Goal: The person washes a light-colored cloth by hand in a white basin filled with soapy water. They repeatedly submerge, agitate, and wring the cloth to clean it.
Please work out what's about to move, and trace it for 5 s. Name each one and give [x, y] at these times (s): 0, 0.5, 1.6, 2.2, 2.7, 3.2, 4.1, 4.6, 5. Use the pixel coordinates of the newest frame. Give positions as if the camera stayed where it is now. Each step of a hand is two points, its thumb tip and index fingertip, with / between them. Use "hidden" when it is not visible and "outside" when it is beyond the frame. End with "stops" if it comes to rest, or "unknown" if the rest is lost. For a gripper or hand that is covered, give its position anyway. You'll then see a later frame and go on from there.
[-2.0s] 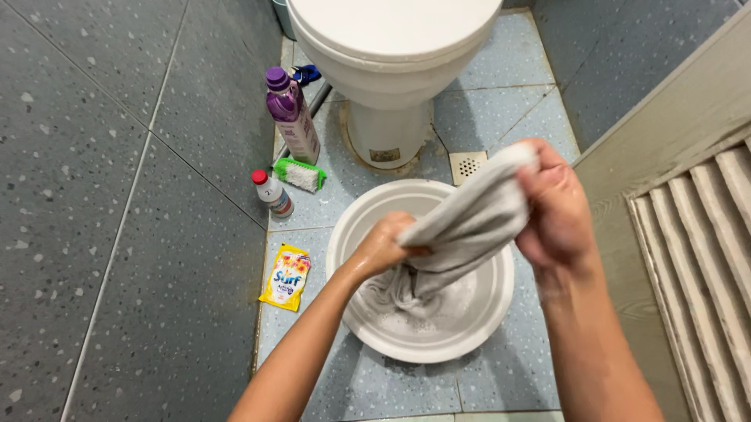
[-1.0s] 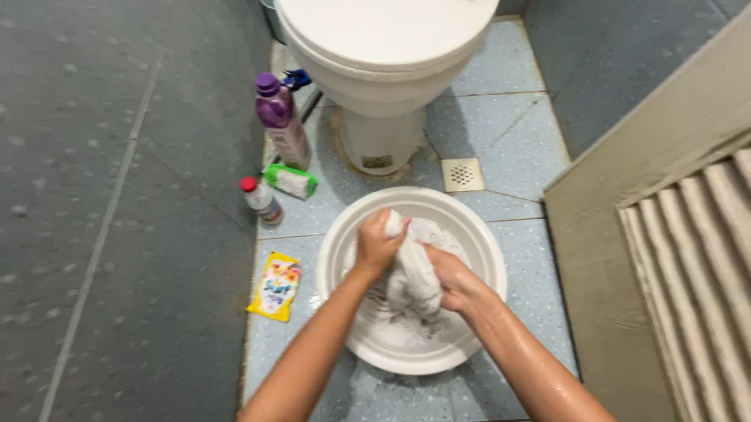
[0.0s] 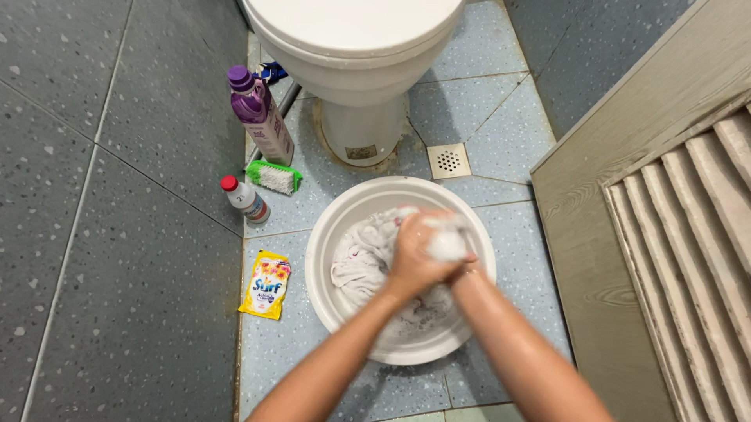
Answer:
white wet cloth: [399, 258] [397, 265] [420, 247] [401, 266] [415, 238] [390, 274] [402, 254] [406, 268] [396, 276]
left hand: [472, 259]/[456, 230] [432, 283]/[412, 267] [426, 247]/[423, 219] [393, 219]/[391, 219] [413, 248]/[408, 225] [459, 272]/[445, 252] [402, 205]/[395, 180] [448, 247]/[446, 229] [441, 226]/[430, 234]
right hand: [433, 210]/[419, 212] [408, 239]/[392, 244] [477, 185]/[451, 185] [412, 238]/[413, 265] [437, 188]/[426, 184] [438, 234]/[416, 235] [405, 207]/[402, 194] [455, 199]/[430, 201] [434, 223]/[414, 226]

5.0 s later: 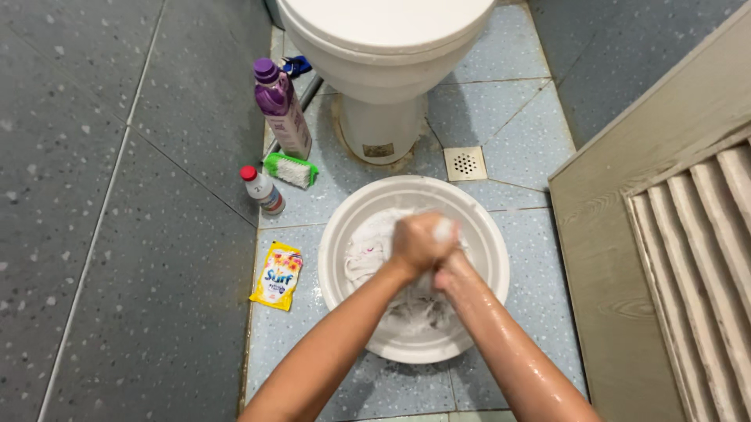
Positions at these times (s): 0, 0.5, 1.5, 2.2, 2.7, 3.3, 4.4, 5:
white wet cloth: [408, 275] [415, 255] [424, 256] [403, 263] [415, 266] [403, 262] [449, 231] [407, 278]
left hand: [458, 228]/[446, 235] [376, 214]/[380, 214] [453, 253]/[449, 207] [392, 224]/[377, 211] [424, 263]/[418, 244] [476, 255]/[458, 237] [425, 267]/[421, 238] [407, 245]/[393, 238]
right hand: [448, 225]/[428, 227] [445, 226]/[443, 226] [475, 200]/[449, 198] [423, 249]/[437, 236] [434, 234]/[425, 219] [451, 228]/[421, 226] [530, 171]/[492, 159] [415, 265]/[402, 261]

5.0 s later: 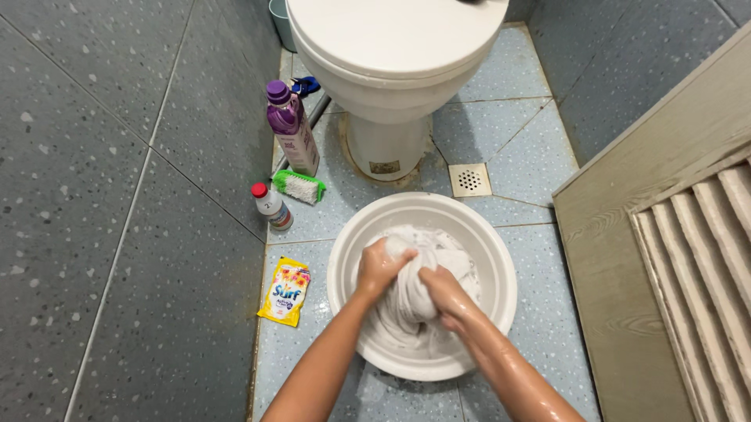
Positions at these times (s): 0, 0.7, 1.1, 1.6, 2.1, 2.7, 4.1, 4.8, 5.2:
white wet cloth: [414, 287] [422, 262] [442, 239] [420, 282] [433, 266] stops
left hand: [413, 254]/[399, 248] [397, 229]/[402, 222] [395, 253]/[392, 214] [435, 257]/[422, 244] [374, 253]/[367, 241] [439, 219]/[431, 203] [382, 233]/[379, 248] [376, 238]/[377, 232] [443, 243]/[420, 219]
right hand: [421, 274]/[409, 271] [417, 239]/[414, 229] [518, 189]/[471, 183] [427, 261]/[426, 253] [495, 251]/[496, 228] [422, 238]/[418, 229] [475, 235]/[467, 230] [501, 242]/[497, 233] [438, 224]/[432, 229]

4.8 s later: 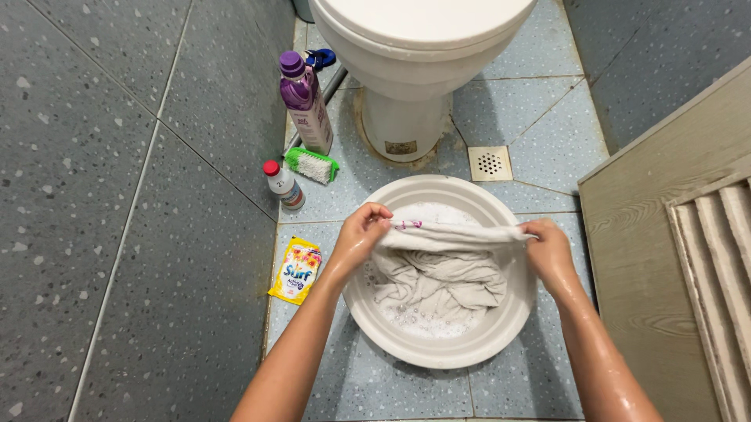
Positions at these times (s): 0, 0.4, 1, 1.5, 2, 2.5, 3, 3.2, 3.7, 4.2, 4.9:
white wet cloth: [441, 260] [445, 263] [428, 261] [434, 287] [452, 270] [435, 257] [428, 282] [437, 270] [444, 272] [425, 266] [451, 266]
left hand: [388, 225]/[389, 219] [459, 234]/[436, 208] [514, 270]/[499, 257] [468, 257]/[456, 255] [452, 233]/[456, 221] [517, 280]/[515, 255] [488, 291]/[474, 289] [408, 228]/[404, 231] [451, 284]/[432, 259] [498, 277]/[468, 277] [426, 239]/[411, 213]
right hand: [518, 235]/[514, 225] [455, 214]/[447, 219] [482, 252]/[465, 243] [453, 252]/[432, 261] [463, 246]/[456, 240] [500, 228]/[458, 234] [455, 239]/[430, 261] [459, 242]/[440, 252] [449, 265]/[444, 266] [450, 246]/[439, 245] [451, 261]/[444, 258]

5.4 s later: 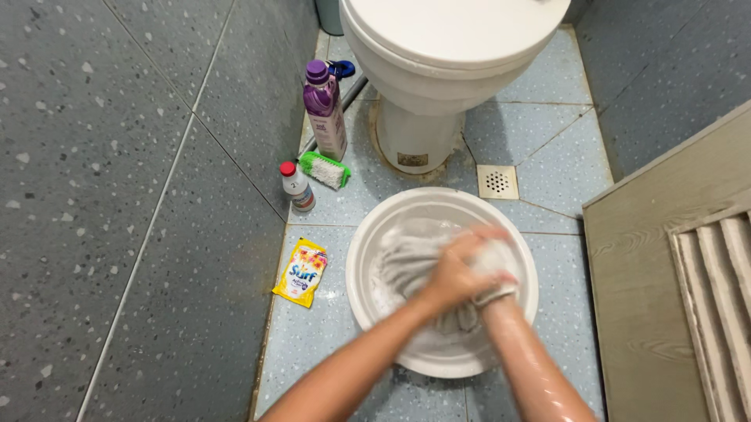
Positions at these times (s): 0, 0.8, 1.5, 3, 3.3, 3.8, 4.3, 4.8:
white wet cloth: [446, 275] [467, 271] [479, 244] [430, 258] [433, 280] [452, 270] [459, 260] [459, 262]
left hand: [507, 282]/[501, 248] [399, 218]/[400, 218] [429, 248]/[430, 226] [475, 274]/[471, 246] [470, 255]/[457, 254] [422, 216]/[420, 232] [439, 237]/[433, 224] [520, 241]/[525, 231]
right hand: [476, 239]/[463, 234] [493, 235]/[480, 233] [533, 214]/[512, 206] [468, 227]/[446, 228] [437, 254]/[420, 256] [478, 249]/[456, 242] [476, 240]/[454, 238] [522, 213]/[502, 200]

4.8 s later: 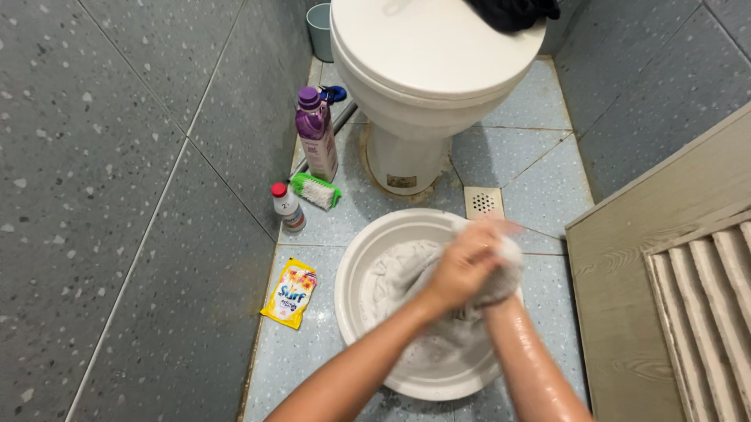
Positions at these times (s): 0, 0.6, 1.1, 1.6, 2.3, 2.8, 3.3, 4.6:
white wet cloth: [444, 281] [432, 277] [447, 273] [436, 283] [441, 257] [452, 240] [432, 283] [438, 263]
left hand: [500, 260]/[504, 251] [403, 213]/[399, 229] [444, 257]/[429, 235] [511, 281]/[497, 284] [393, 223]/[391, 218] [422, 265]/[411, 247] [485, 322]/[463, 316] [439, 258]/[425, 229]
right hand: [504, 233]/[485, 221] [458, 252]/[441, 253] [466, 250]/[453, 235] [495, 276]/[477, 270] [455, 237]/[443, 236] [522, 190]/[490, 187] [425, 292]/[423, 294] [429, 251]/[422, 241]

